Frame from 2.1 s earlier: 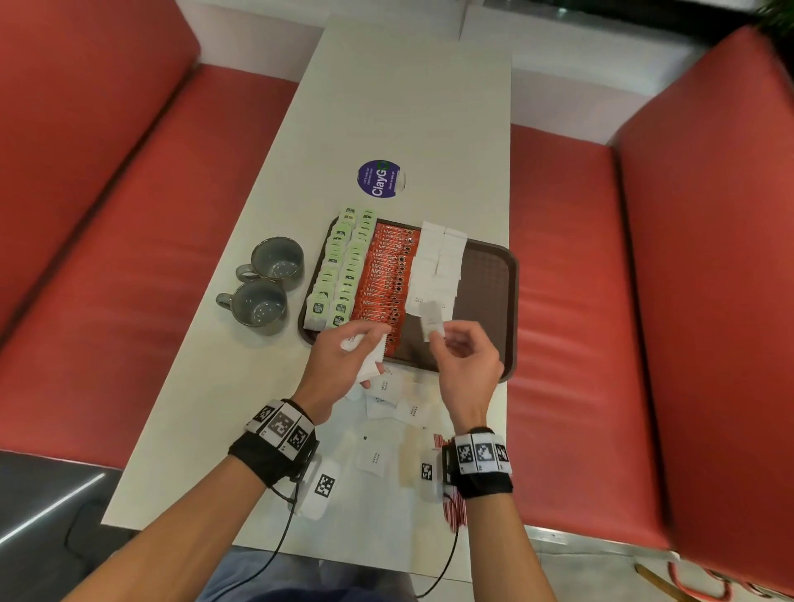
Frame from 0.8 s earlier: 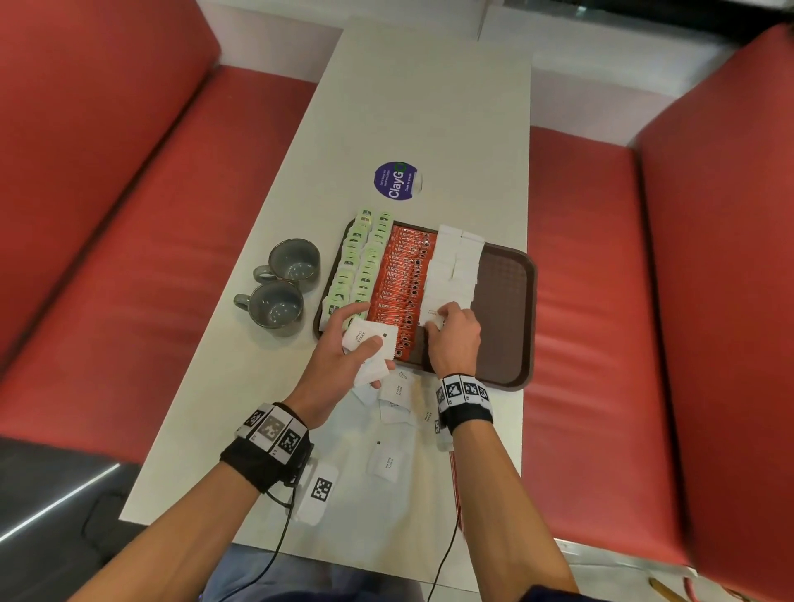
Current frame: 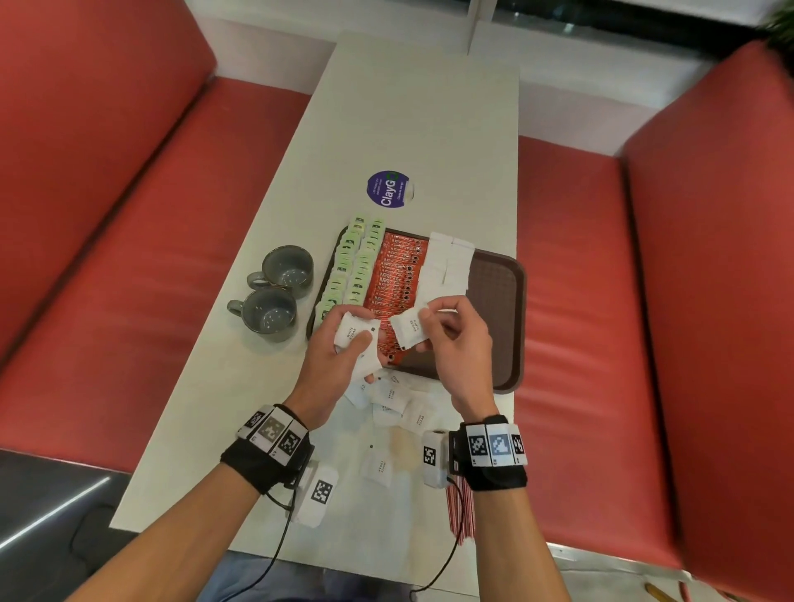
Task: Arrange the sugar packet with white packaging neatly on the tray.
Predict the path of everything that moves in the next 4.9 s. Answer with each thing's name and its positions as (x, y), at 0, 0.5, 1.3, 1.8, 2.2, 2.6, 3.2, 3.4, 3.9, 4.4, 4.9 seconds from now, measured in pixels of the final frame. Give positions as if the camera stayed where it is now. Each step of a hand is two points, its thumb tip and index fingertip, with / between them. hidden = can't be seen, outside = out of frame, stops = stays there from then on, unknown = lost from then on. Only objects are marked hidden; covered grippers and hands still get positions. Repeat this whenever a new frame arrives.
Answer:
stack of white sugar packets: (360, 344) (379, 352) (368, 359) (361, 354) (364, 355) (371, 352) (375, 363) (379, 379) (373, 368) (368, 367) (367, 354)
white sugar packet: (408, 328) (405, 327) (468, 321) (451, 329) (448, 327) (449, 322) hidden hidden hidden hidden hidden
white sugar packet: hidden hidden hidden hidden hidden hidden (396, 341) (399, 346) (445, 318) (423, 331) (419, 329)
left hand: (368, 335)/(371, 318) (392, 329)/(398, 329) (375, 334)/(384, 342) (367, 329)/(376, 338) (371, 331)/(380, 338) (364, 337)/(379, 326) (384, 344)/(374, 353) (399, 359)/(397, 358) (390, 351)/(386, 360) (368, 350)/(384, 345) (371, 346)/(369, 308)
right hand: (428, 311)/(430, 313) (413, 313)/(417, 309) (472, 329)/(474, 328) (444, 331)/(454, 324) (445, 338)/(455, 325) (437, 313)/(443, 312) (408, 341)/(417, 344) (413, 336)/(412, 333) (442, 322)/(466, 326) (432, 329)/(442, 328) (427, 327)/(437, 331)

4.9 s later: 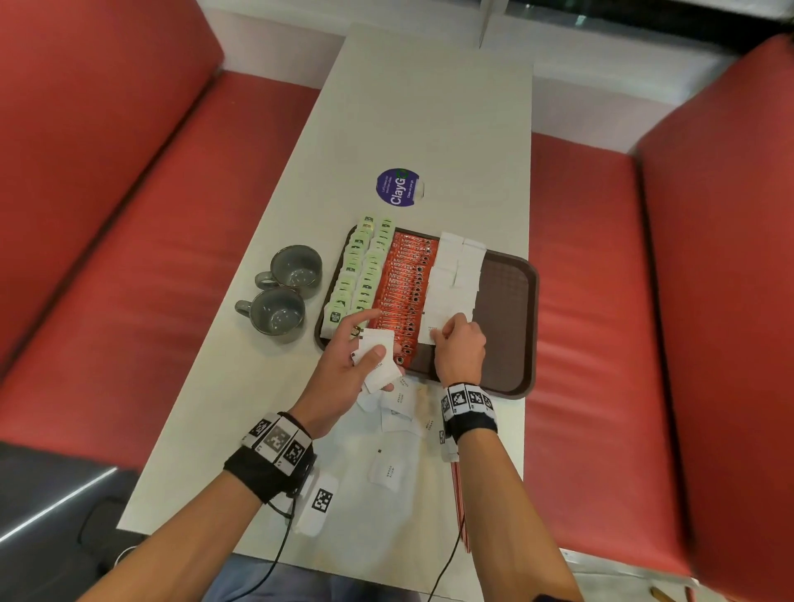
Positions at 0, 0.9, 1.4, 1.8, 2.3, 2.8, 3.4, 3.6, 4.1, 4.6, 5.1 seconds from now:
stack of white sugar packets: (377, 359) (381, 380) (381, 359) (376, 363) (384, 358) (386, 359) (386, 371) (383, 359) (381, 355) (369, 358) (362, 355)
white sugar packet: hidden (409, 360) (413, 366) (465, 346) (455, 342) stops
white sugar packet: hidden hidden hidden hidden hidden (411, 374) (410, 367) (415, 368) (416, 365) (442, 346) (430, 343)
left hand: (381, 351)/(380, 311) (394, 338)/(403, 348) (407, 352)/(404, 336) (380, 370)/(383, 331) (390, 371)/(387, 320) (411, 369)/(401, 327) (394, 356)/(409, 354) (401, 350)/(409, 339) (404, 356)/(403, 330) (390, 352)/(385, 333) (383, 349)/(378, 330)
right hand: (437, 330)/(447, 334) (419, 364)/(419, 351) (425, 364)/(437, 353) (475, 346)/(487, 342) (466, 339)/(474, 333) (421, 351)/(420, 354) (429, 371)/(426, 364) (431, 384)/(425, 374) (438, 364)/(442, 353) (451, 346)/(462, 336) (445, 344)/(449, 339)

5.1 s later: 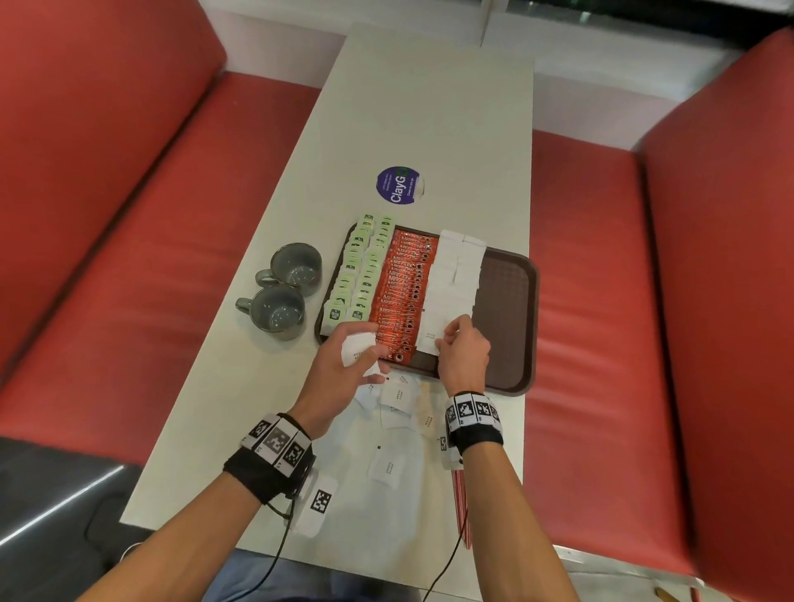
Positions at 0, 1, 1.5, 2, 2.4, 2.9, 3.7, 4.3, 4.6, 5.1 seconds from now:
stack of white sugar packets: (360, 351) (379, 360) hidden hidden hidden hidden hidden hidden hidden hidden
white sugar packet: hidden (403, 361) (415, 357) (412, 362) (444, 353) (455, 347) stops
white sugar packet: hidden hidden (381, 358) (380, 345) (382, 353) (373, 354) (390, 355) (389, 358) (396, 364) (434, 349)
left hand: (381, 345)/(377, 326) (399, 366)/(386, 326) (404, 376)/(391, 333) (403, 354)/(400, 329) (387, 348)/(393, 336) (378, 349)/(383, 339) (401, 375)/(387, 349) (376, 336)/(381, 325) (399, 361)/(407, 340) (346, 378)/(354, 369)
right hand: (444, 341)/(449, 336) (418, 357)/(419, 360) (423, 364)/(427, 361) (434, 379)/(426, 368) (462, 358)/(471, 357) (468, 348)/(472, 346) (405, 349)/(407, 354) (411, 377)/(410, 373) (412, 377)/(418, 376) (447, 351)/(451, 350)

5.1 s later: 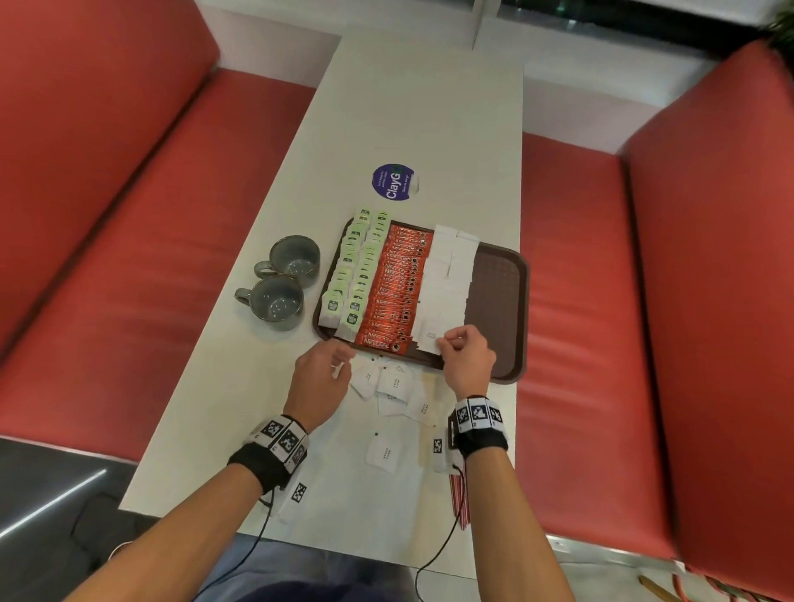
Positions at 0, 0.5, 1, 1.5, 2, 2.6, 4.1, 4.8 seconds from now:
bunch of white sugar packets: (395, 390) (395, 388) (375, 422) (376, 425) (373, 431) (369, 471) (277, 452) (304, 468)
white sugar packet: hidden hidden hidden hidden hidden hidden (346, 435) (375, 419)
left hand: (344, 367)/(352, 357) (383, 391)/(388, 368) (367, 430)/(364, 414) (380, 429)/(362, 406) (370, 413)/(364, 410) (352, 450)/(371, 413) (305, 419)/(293, 406) (323, 414)/(321, 405)
right hand: (442, 340)/(446, 339) (429, 370)/(434, 375) (388, 440)/(403, 412) (388, 444)/(403, 427) (405, 433)/(418, 424) (377, 439)/(386, 436) (349, 448)/(352, 429) (361, 417)/(376, 419)

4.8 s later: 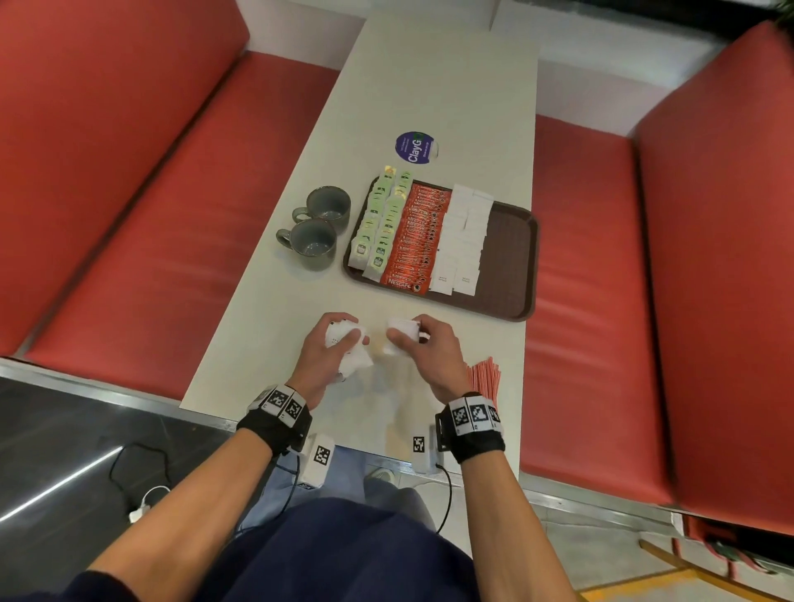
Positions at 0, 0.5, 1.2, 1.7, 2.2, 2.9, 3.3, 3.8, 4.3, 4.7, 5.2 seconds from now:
bunch of white sugar packets: (349, 348) (373, 346) (393, 330) (401, 312) (397, 312) (391, 310) (393, 306) (394, 305) (397, 313) (397, 319) (382, 318)
white sugar packet: (402, 334) (406, 331) (419, 306) (429, 296) (486, 273) (467, 287) (461, 291) (465, 284) (471, 276) (471, 276) hidden
white sugar packet: hidden hidden hidden hidden hidden hidden hidden (418, 272) (426, 270) (434, 284) (448, 274)
left hand: (358, 327)/(355, 321) (387, 318)/(388, 321) (396, 304)/(404, 309) (425, 304)/(416, 293) (415, 301)/(406, 295) (411, 296)/(403, 290) (405, 291)/(406, 279) (417, 294)/(404, 277) (413, 287)/(417, 293) (417, 296)/(414, 299) (397, 294)/(397, 298)
right hand: (391, 330)/(403, 336) (400, 319)/(401, 325) (428, 310)/(420, 306) (434, 307)/(448, 301) (494, 282)/(499, 259) (469, 274)/(466, 280) (468, 276)/(471, 274) (423, 279)/(425, 281) (416, 309)/(418, 307) (432, 304)/(439, 301) (454, 288)/(457, 283)

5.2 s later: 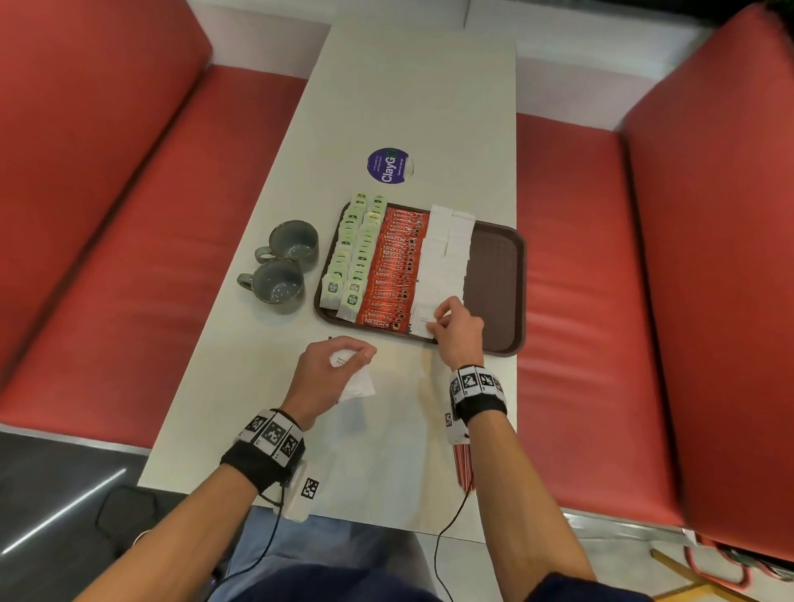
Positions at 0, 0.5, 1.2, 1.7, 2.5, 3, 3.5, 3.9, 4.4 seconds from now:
bunch of white sugar packets: (354, 375) (349, 373) (341, 371) (344, 378) (352, 360) (355, 364) (360, 363) (370, 362) (364, 356)
white sugar packet: hidden hidden hidden (447, 323) (448, 303) (447, 305) (447, 305) (447, 305) hidden
white sugar packet: (423, 323) (421, 318) (420, 303) stops
white sugar packet: hidden hidden hidden hidden hidden (377, 341) (385, 336) (399, 338) (453, 311)
left hand: (368, 347)/(369, 350) (364, 346)/(365, 350) (355, 345)/(358, 345) (358, 352)/(360, 350) (349, 349)/(361, 324) (380, 353)/(369, 320) (368, 325)/(378, 325) (381, 331)/(384, 332) (365, 354)/(377, 325)
right hand: (435, 325)/(439, 319) (423, 325)/(427, 302) (428, 312)/(429, 288) (444, 334)/(456, 318) (443, 310)/(453, 294) (384, 340)/(388, 338) (397, 356)/(399, 345) (413, 340)/(420, 335) (463, 312)/(468, 307)

